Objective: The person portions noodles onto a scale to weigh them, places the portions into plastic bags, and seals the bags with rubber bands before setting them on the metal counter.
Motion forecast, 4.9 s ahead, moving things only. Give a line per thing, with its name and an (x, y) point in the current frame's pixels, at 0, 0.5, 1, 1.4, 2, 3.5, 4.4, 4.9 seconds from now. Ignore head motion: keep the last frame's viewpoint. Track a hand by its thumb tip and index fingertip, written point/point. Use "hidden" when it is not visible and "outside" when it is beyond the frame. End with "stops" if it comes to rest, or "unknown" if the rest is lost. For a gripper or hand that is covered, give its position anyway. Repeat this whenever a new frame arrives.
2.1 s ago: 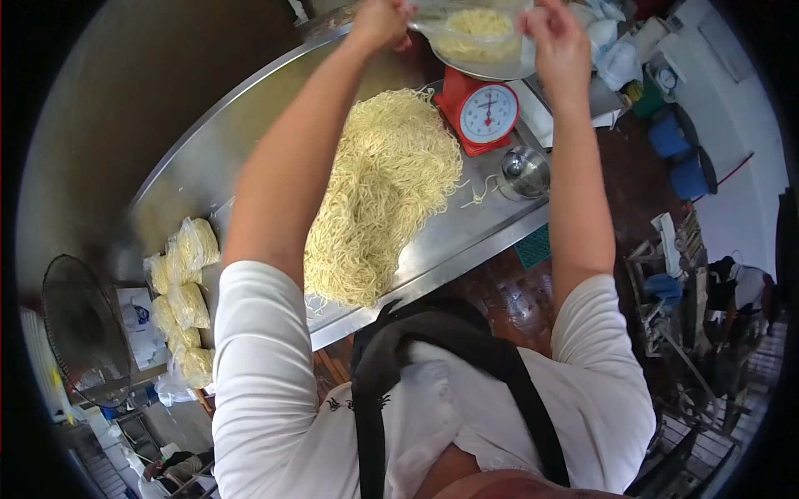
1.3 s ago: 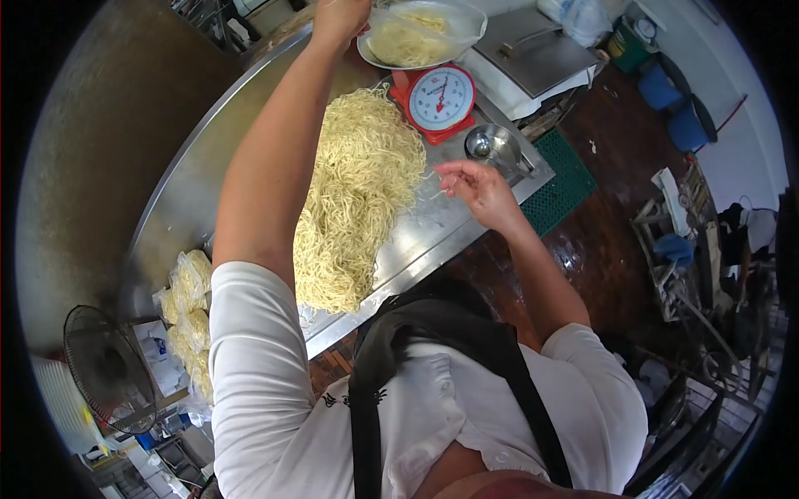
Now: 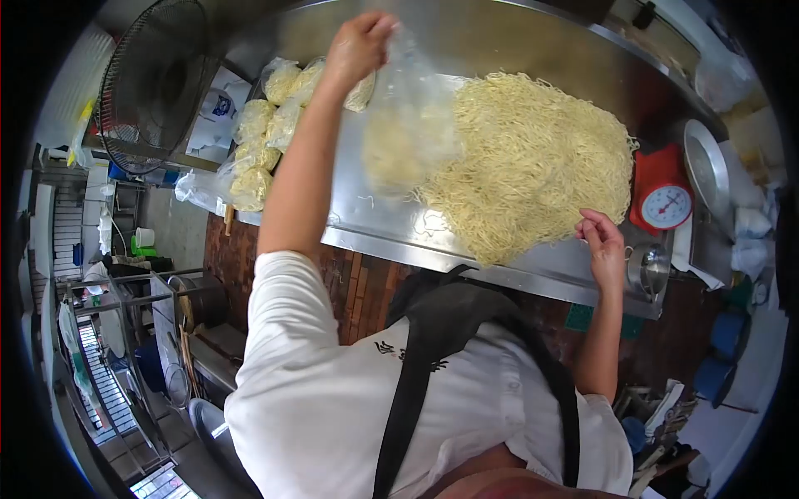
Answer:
clear plastic bag of noodles: (402, 135) (316, 130) (310, 130) stops
clear plastic bag of noodles: hidden hidden (727, 78) (726, 76) hidden (496, 166) (378, 192) (420, 26)
pile of loose yellow noodles: (527, 162) (527, 162) (527, 162) (527, 162) (527, 162) (527, 162) (520, 144) (513, 149)
left hand: (389, 21)/(395, 29) (312, 86)/(306, 79) (459, 143)/(435, 114) (455, 149)/(431, 126) (476, 144)/(450, 122) (443, 138)/(447, 139) (348, 146)/(352, 142) (364, 14)/(369, 0)
right hand: (586, 221)/(581, 213) (570, 182)/(571, 170) unknown

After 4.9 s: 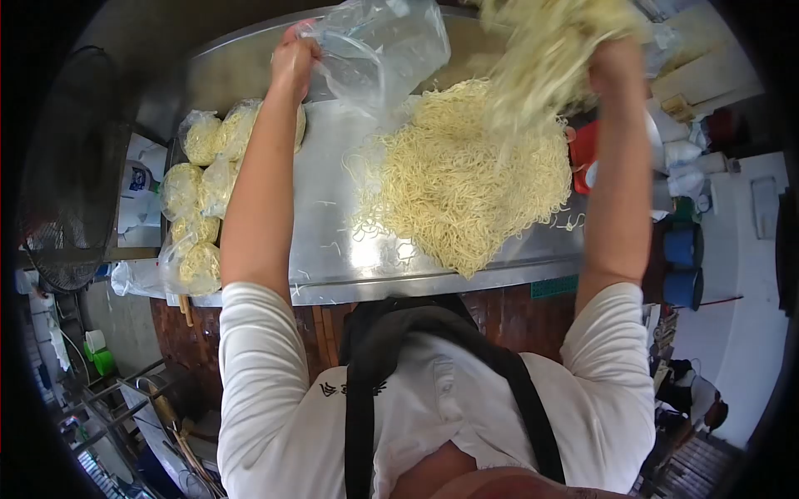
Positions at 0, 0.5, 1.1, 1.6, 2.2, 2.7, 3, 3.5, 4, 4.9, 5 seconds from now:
clear plastic bag of noodles: (378, 52) (333, 178) (471, 33) (315, 161) (330, 154) (352, 154) (379, 182) (361, 183) (318, 202) (368, 205) (362, 205)
left hand: (316, 43)/(317, 26) (272, 168)/(265, 159) (395, 71)/(401, 50) (330, 195)/(324, 194) (345, 181)/(342, 182) (384, 184)/(384, 179) (394, 191)/(398, 149) (341, 196)/(345, 176) (336, 233)/(335, 210) (404, 212)/(405, 170) (399, 210)/(399, 180)
right hand: (574, 9)/(568, 1) (445, 127)/(446, 113) (433, 140)/(425, 111) (401, 173)/(382, 147) (388, 165)/(370, 149) (342, 172)/(334, 161) (396, 194)/(385, 173) (451, 159)/(436, 129) (401, 167)/(375, 157) (416, 206)/(399, 192) (432, 201)/(416, 181)

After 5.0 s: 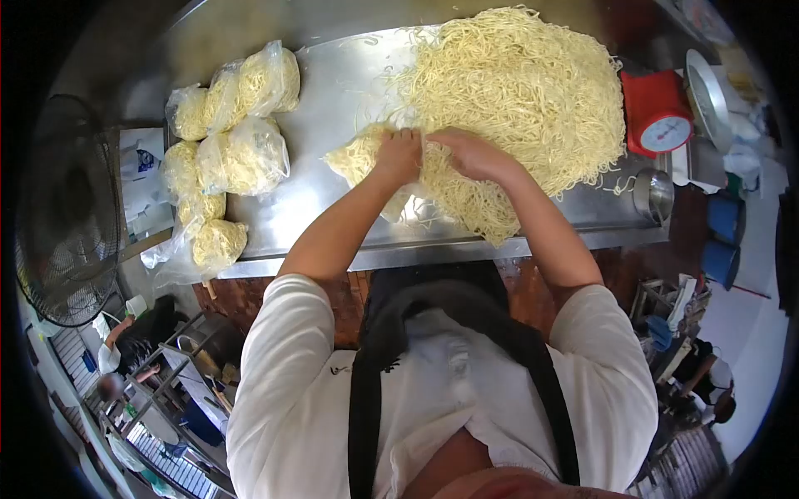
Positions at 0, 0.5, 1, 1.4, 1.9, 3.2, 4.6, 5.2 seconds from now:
clear plastic bag of noodles: (371, 166) (329, 245) (296, 194) (318, 173) (317, 192) (325, 203) (296, 229) (691, 275)
left hand: (416, 169)/(414, 132) (338, 210)/(339, 190) (300, 188)/(304, 165) (340, 202)/(329, 201) (290, 183)/(303, 188) (346, 206)/(349, 203) (304, 199)/(310, 192) (566, 22)/(553, 30)
right hand: (452, 164)/(432, 138) (409, 131)/(403, 121) (483, 36)/(491, 33) (377, 176)/(360, 151) (324, 179)/(317, 170) (391, 182)/(398, 184) (330, 163)/(312, 145) (709, 137)/(697, 114)

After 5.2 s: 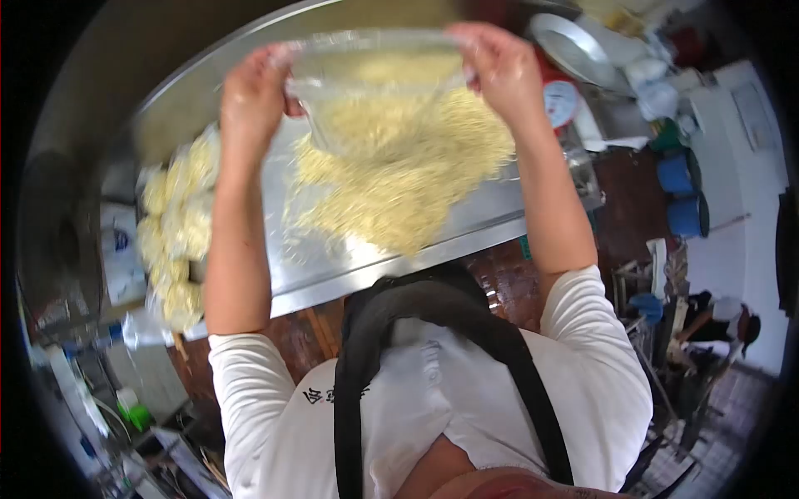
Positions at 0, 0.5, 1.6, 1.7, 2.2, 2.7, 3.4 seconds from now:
clear plastic bag of noodles: (372, 97) (599, 59) (617, 62) (617, 55) (236, 267) (220, 273) (218, 278)
left hand: (292, 49)/(303, 55) (581, 27)/(574, 31) (602, 9)/(592, 14) outside (179, 227)/(182, 228) (193, 226)/(181, 225) (343, 150)/(318, 135)
right hand: (461, 41)/(449, 36) (603, 145)/(600, 131) (585, 160)/(579, 149) (574, 153)/(567, 143) (464, 155)/(457, 145) (512, 49)/(509, 41) outside

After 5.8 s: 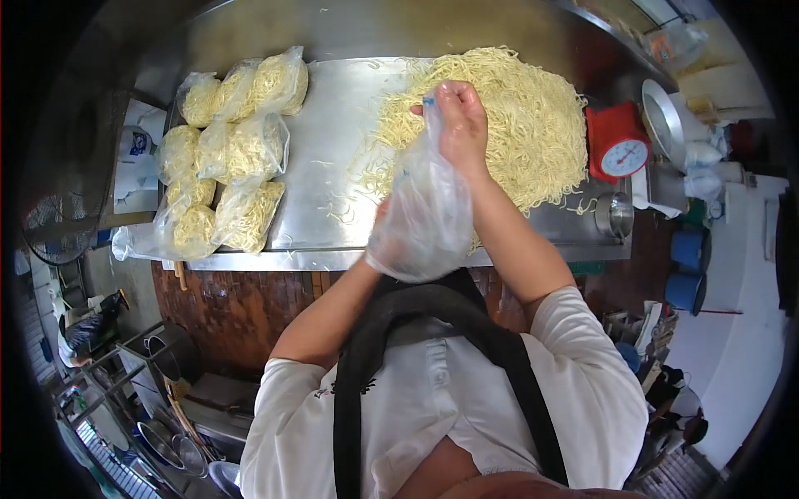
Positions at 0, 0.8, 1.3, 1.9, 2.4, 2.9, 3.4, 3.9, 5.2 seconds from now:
clear plastic bag of noodles: (424, 206) (418, 189) (336, 254) (342, 187) (345, 185) (341, 40) (423, 60) (352, 141) (394, 162)
pile of loose yellow noodles: (502, 131) (502, 131) (480, 141) (502, 140) (487, 142) (496, 139) (516, 137) (489, 137) (489, 137)
left hand: (416, 208)/(420, 186) (366, 176)/(374, 168) (273, 223)/(279, 217) (283, 147)/(288, 138) (296, 165)/(299, 161) (282, 14)/(278, 19) (449, 150)/(451, 139) (361, 175)/(358, 176) (402, 163)/(402, 149)
right hand: (440, 90)/(438, 93) (438, 87)/(432, 85) (420, 117)/(403, 101) outside (501, 146)/(501, 127) unknown

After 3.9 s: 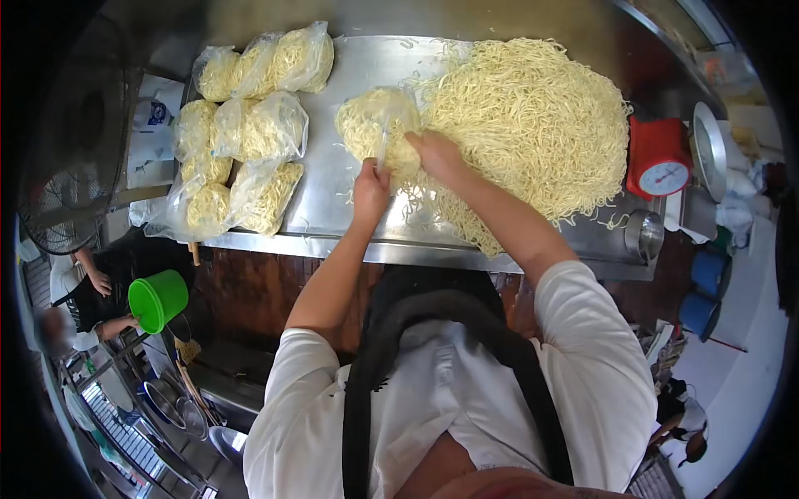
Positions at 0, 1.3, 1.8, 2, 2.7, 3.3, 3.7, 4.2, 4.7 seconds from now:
clear plastic bag of noodles: (377, 128) (420, 161) (350, 131) (346, 130) (365, 133) (370, 152) (341, 164) (354, 156) (364, 154)
left hand: (384, 168)/(380, 168) (429, 163)/(430, 146) (347, 144)/(363, 119) (351, 159)/(354, 133) (354, 122)/(355, 125) (397, 153)/(399, 144) (341, 165)/(349, 140) (344, 174)/(352, 147) (374, 171)/(351, 162)
right hand: (413, 157)/(407, 142) (478, 164)/(484, 127) (580, 130)/(577, 114) (504, 138)/(501, 130) (373, 143)/(369, 123) (427, 162)/(425, 134) (402, 142)/(396, 126) (559, 95)/(568, 89) (394, 173)/(391, 143)

